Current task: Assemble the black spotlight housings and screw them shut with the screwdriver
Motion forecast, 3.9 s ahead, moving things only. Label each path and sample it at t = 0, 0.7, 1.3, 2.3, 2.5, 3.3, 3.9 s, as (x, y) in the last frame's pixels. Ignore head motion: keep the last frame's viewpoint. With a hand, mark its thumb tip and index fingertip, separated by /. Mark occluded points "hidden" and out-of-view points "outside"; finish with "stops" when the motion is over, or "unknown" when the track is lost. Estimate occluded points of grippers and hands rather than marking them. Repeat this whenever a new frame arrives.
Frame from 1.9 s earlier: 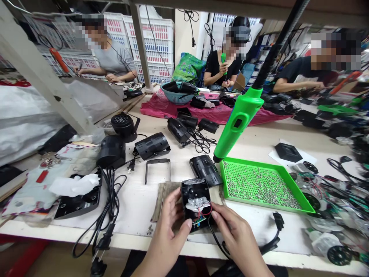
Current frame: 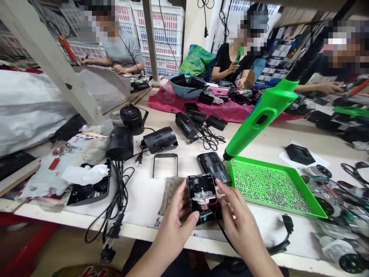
black spotlight housing half with lens: (202, 199) (198, 193) (200, 195) (189, 189) (189, 189) (193, 191) (194, 193)
black curved housing cover: (214, 167) (214, 167) (214, 167) (211, 168) (211, 168) (214, 173) (217, 177)
LED module with circuit board and power cord: (204, 200) (200, 198) (203, 199) (188, 188) (188, 187) (192, 190) (193, 193)
left hand: (196, 209)/(185, 181) (195, 206)/(182, 182) (201, 217)/(185, 182) (173, 184)/(186, 180) (172, 184)/(186, 180) (178, 186)/(191, 179) (180, 190)/(189, 181)
right hand: (224, 202)/(216, 183) (219, 201)/(211, 190) (218, 202)/(210, 191) (208, 182)/(223, 164) (208, 183)/(223, 164) unknown

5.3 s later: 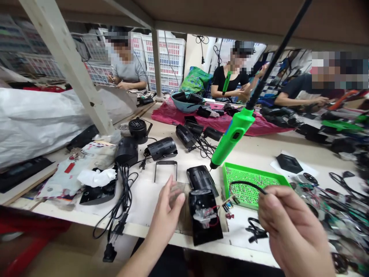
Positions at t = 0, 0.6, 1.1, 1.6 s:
black spotlight housing half with lens: (205, 218) (200, 211) stops
LED module with circuit board and power cord: (206, 216) (198, 208) (232, 219) (259, 229)
left hand: (185, 194)/(174, 176) (202, 217)/(182, 181) (210, 231)/(190, 183) (275, 246)/(254, 209)
right hand: (266, 196)/(262, 195) (246, 189)/(241, 192) unknown

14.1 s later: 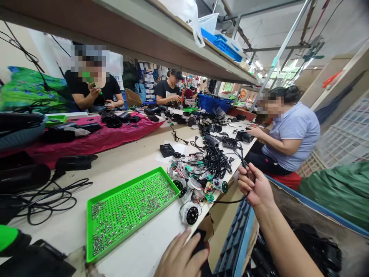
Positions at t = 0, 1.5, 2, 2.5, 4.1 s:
LED module with circuit board and power cord: hidden hidden hidden outside (90, 268)
right hand: (245, 161)/(244, 170) (298, 169)/(299, 177) unknown

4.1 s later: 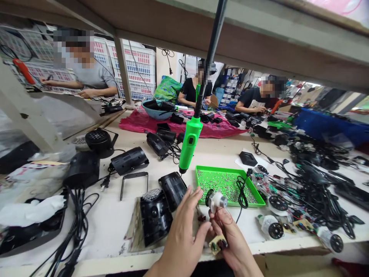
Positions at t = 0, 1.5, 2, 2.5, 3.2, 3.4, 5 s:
black spotlight housing half with lens: (156, 217) hidden hidden hidden (163, 214) (164, 212) (161, 203)
LED module with circuit board and power cord: (216, 202) hidden hidden (209, 211) (156, 210) (154, 203) hidden
green tray of screws: (228, 186) (228, 186) (228, 186) (228, 186) (228, 186) (228, 186) (215, 165)
right hand: (217, 209)/(215, 213) (199, 209)/(198, 208) unknown

